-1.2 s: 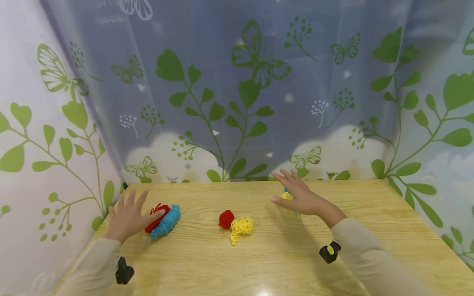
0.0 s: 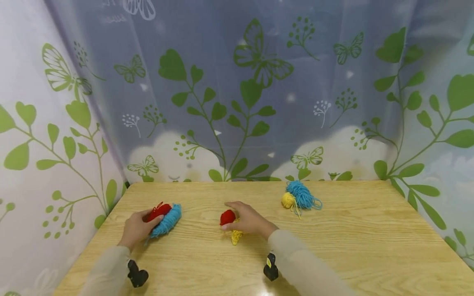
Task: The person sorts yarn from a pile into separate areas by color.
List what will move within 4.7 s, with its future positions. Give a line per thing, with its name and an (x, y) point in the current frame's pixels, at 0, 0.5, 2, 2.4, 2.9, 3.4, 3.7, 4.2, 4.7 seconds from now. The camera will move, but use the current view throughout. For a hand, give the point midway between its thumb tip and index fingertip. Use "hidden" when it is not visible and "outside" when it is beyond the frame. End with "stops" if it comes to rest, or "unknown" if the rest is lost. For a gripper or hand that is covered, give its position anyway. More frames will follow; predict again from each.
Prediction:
round red yarn ball: (227, 218) (227, 218) (254, 206) (276, 224) (295, 239) (300, 242) stops
oblong red yarn skein: (157, 213) (157, 213) (157, 213) (157, 212) (157, 213) (157, 213) (157, 213) (157, 197) (205, 187)
left hand: (162, 210) (161, 212) (160, 212) (161, 212) (160, 213) (160, 213) (160, 212) (160, 193) (204, 185)
right hand: (224, 211) (225, 214) (251, 201) (273, 218) (291, 232) (295, 235) stops

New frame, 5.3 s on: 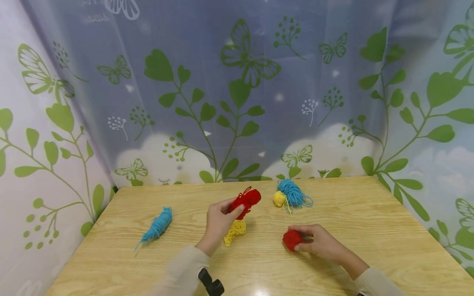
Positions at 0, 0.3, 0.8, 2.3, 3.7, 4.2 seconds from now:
oblong red yarn skein: (245, 202) (261, 211) (276, 232) stops
left hand: (242, 199) (257, 207) (272, 223) (258, 209) (236, 222) (236, 222)
right hand: (287, 233) (287, 233) (288, 232) (288, 233) (287, 233) (288, 216)

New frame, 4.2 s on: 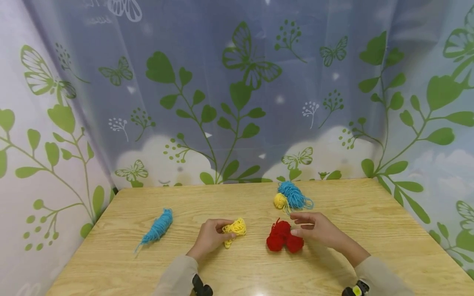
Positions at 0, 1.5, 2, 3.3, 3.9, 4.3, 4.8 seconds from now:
small yellow yarn ball: (280, 201) (279, 200) (279, 201) (233, 195) (237, 214) stops
right hand: (289, 218) (274, 197) (274, 198) (232, 191) (235, 208) stops

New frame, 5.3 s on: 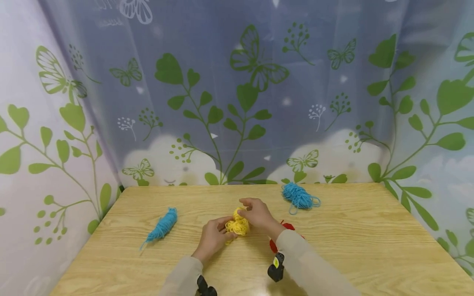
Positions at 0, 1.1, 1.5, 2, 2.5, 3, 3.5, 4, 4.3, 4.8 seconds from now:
slim blue yarn skein: (163, 225) (163, 225) (163, 225) (163, 225) (163, 225) (163, 225) (167, 219) (167, 220) (167, 219) (192, 191)
left hand: (236, 221) (236, 222) (236, 221) (236, 222) (235, 218) (198, 202) (171, 216) (170, 218) (170, 216) (195, 188)
right hand: (239, 202) (292, 183) (294, 191) (297, 193) stops

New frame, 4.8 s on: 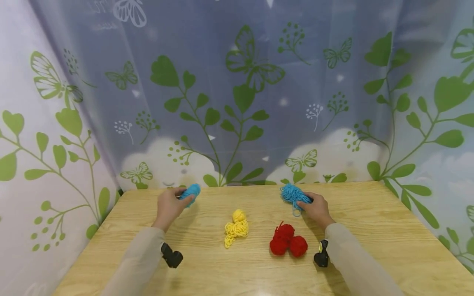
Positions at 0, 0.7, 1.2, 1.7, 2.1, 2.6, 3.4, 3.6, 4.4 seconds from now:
slim blue yarn skein: (189, 194) (247, 185) (266, 192) (269, 199) (268, 199) (270, 201) (284, 202) (286, 202) hidden
left hand: (193, 190) (248, 181) (266, 188) (268, 195) (265, 196) (267, 199) (279, 199) (282, 200) unknown

